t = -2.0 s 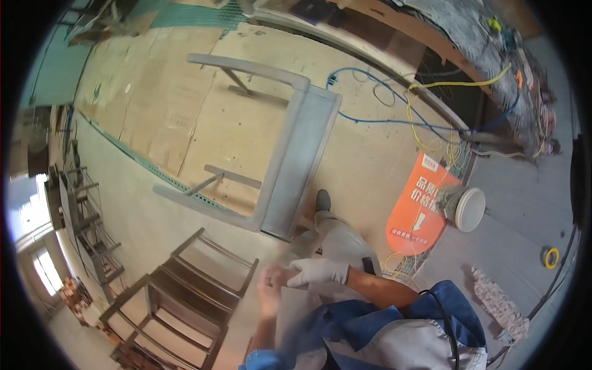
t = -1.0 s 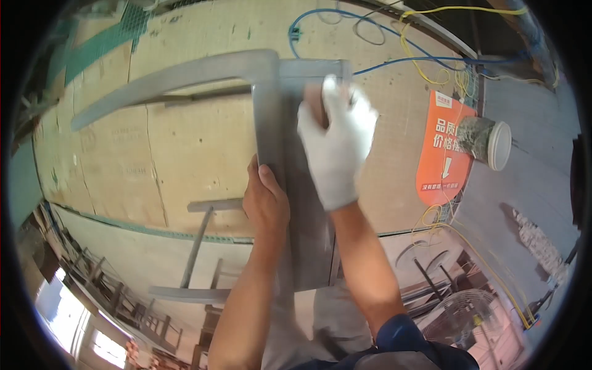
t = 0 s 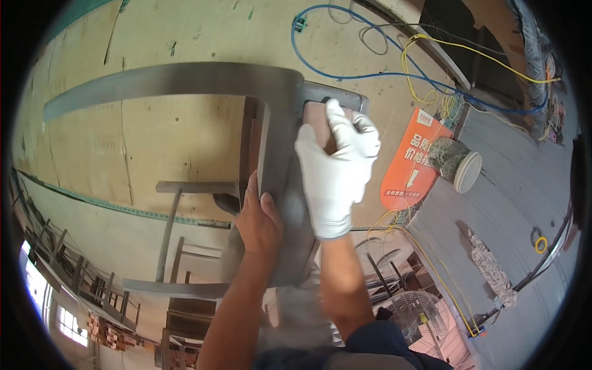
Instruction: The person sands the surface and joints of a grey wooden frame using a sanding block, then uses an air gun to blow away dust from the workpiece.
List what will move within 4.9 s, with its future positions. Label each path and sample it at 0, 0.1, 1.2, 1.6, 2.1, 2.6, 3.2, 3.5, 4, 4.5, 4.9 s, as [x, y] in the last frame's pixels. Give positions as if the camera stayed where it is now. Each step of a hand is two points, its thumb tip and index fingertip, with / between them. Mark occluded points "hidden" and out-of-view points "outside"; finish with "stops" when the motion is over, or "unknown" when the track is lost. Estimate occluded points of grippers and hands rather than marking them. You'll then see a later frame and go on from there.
brown sanding block: [322, 124] [328, 122] [320, 117] [333, 141] [316, 128] [311, 130] [316, 142] [311, 167] [316, 166] [320, 165] [324, 164]
left hand: [265, 192]/[252, 169] [265, 193]/[251, 170] [261, 194]/[250, 174] [258, 192]/[249, 173] [258, 187]/[246, 168] [260, 192]/[249, 171] [258, 178]/[258, 160] [260, 234]/[253, 208] [288, 231]/[273, 210] [282, 225]/[265, 206] [261, 235]/[252, 214]
right hand: [314, 130]/[339, 106] [316, 130]/[341, 107] [316, 126]/[343, 108] [320, 138]/[346, 116] [307, 137]/[333, 114] [295, 139]/[321, 114] [299, 149]/[332, 127] [294, 172]/[317, 151] [336, 125]/[352, 103] [318, 162]/[340, 138] [308, 175]/[342, 156]

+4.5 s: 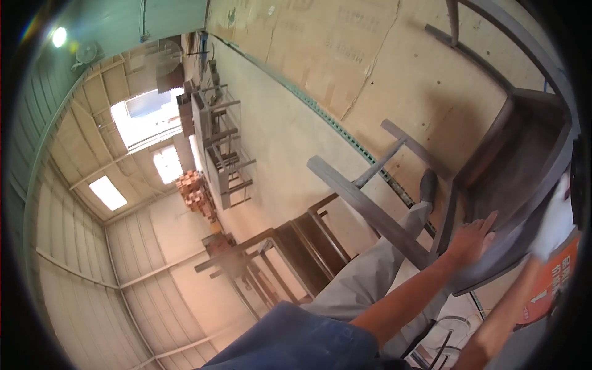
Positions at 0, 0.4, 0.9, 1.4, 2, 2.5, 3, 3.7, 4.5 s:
brown sanding block: [561, 199] [562, 201] [574, 163] [528, 214] [480, 251] [540, 195] [560, 174] [474, 259] [555, 187]
left hand: [491, 236]/[493, 209] [474, 230]/[483, 206] [473, 218]/[473, 199] [471, 212]/[472, 193] [475, 206]/[477, 190] [478, 210]/[480, 190] [481, 208]/[484, 189] [430, 242]/[435, 226] [432, 236]/[428, 234]

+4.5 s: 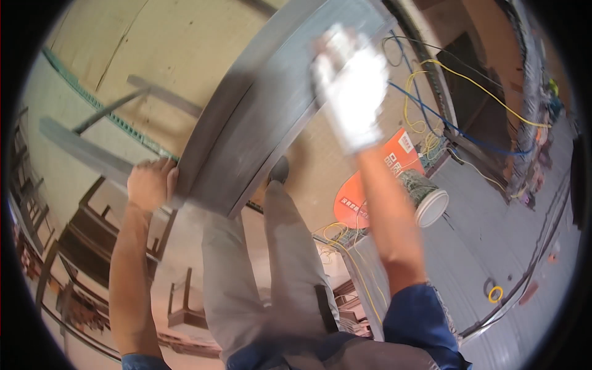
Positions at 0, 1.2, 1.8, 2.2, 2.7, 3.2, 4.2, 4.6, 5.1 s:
brown sanding block: [327, 51] [227, 130] [156, 210] [156, 177] [233, 16] outside outside outside outside
left hand: [174, 170]/[170, 170] [153, 147]/[148, 153] [154, 136]/[150, 140] [145, 139]/[141, 143] [137, 152]/[139, 150] [134, 166]/[135, 165] [137, 190]/[139, 187] [143, 182]/[143, 187] [143, 178]/[144, 183]
right hand: [322, 64]/[330, 44] [217, 146]/[228, 119] [154, 202]/[182, 190] [151, 174]/[184, 159] [197, 40]/[239, 39] outside outside outside outside

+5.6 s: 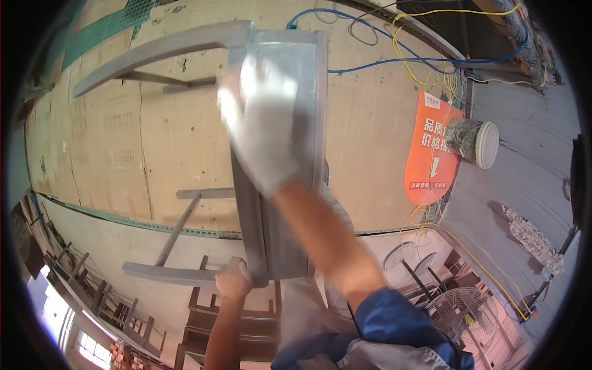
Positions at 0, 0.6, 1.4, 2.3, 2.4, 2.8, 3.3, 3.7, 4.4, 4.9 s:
brown sanding block: [235, 91] [252, 73] [259, 203] [244, 96] [253, 193] [243, 111] [263, 238] [285, 227] [292, 219] [281, 260]
left hand: [240, 262]/[241, 265] [248, 249]/[248, 253] [207, 235]/[209, 239] [213, 239]/[214, 247] [210, 248]/[212, 254] [210, 246]/[212, 253] [205, 236]/[206, 236] [206, 236]/[205, 236] [205, 243]/[204, 243] [207, 237]/[205, 237]
right hand: [229, 96]/[249, 64] [245, 89]/[260, 70] [256, 226]/[263, 218] [242, 103]/[247, 88] [246, 206]/[241, 188] [245, 129]/[246, 101] [262, 245]/[268, 226] [276, 237]/[285, 215] [291, 229]/[282, 213] [278, 265]/[283, 255]

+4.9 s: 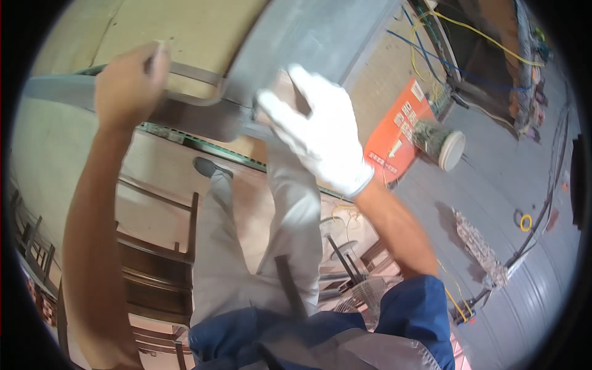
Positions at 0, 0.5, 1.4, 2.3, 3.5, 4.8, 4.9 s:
brown sanding block: [282, 97] [278, 103] [279, 100] [255, 98] [288, 89] [299, 67] [314, 46]
left hand: [162, 45]/[152, 58] [159, 51]/[147, 65] [162, 46]/[151, 59] [143, 67]/[137, 75] [156, 60]/[148, 78] [152, 74]/[144, 90] [150, 78]/[144, 93]
right hand: [272, 105]/[291, 89] [271, 107]/[285, 93] [263, 120]/[270, 96] [239, 118]/[247, 92] [269, 77]/[308, 72] [287, 55]/[330, 35] [297, 39]/[346, 20]

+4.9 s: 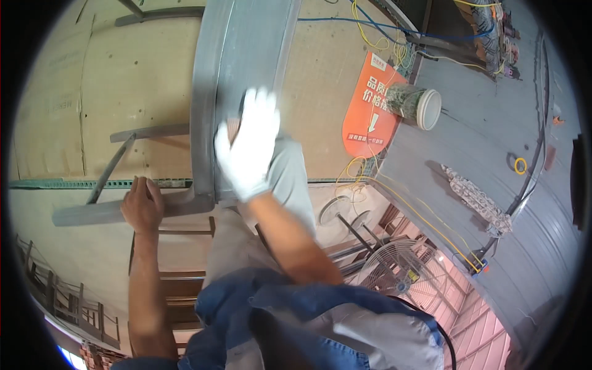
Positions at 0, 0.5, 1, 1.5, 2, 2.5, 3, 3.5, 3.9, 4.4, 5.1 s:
brown sanding block: [238, 129] [253, 34] [238, 193] [236, 192] [278, 194] [269, 189] [265, 172] [285, 114] [301, 70] outside outside
left hand: [148, 181]/[148, 189] [152, 172]/[150, 182] [145, 156]/[142, 162] [140, 153]/[136, 156] [130, 157]/[126, 163] [131, 155]/[127, 162] [129, 163]/[131, 168] [133, 187]/[134, 188] [172, 74]/[154, 76] outside/[204, 15] [240, 31]/[222, 37]
right hand: [225, 127]/[253, 95] [243, 39]/[258, 17] [254, 208]/[235, 190] [253, 203]/[237, 183] [287, 207]/[277, 192] [269, 196]/[264, 184] [263, 179]/[258, 163] [286, 125]/[279, 111] [298, 67]/[299, 50] outside outside

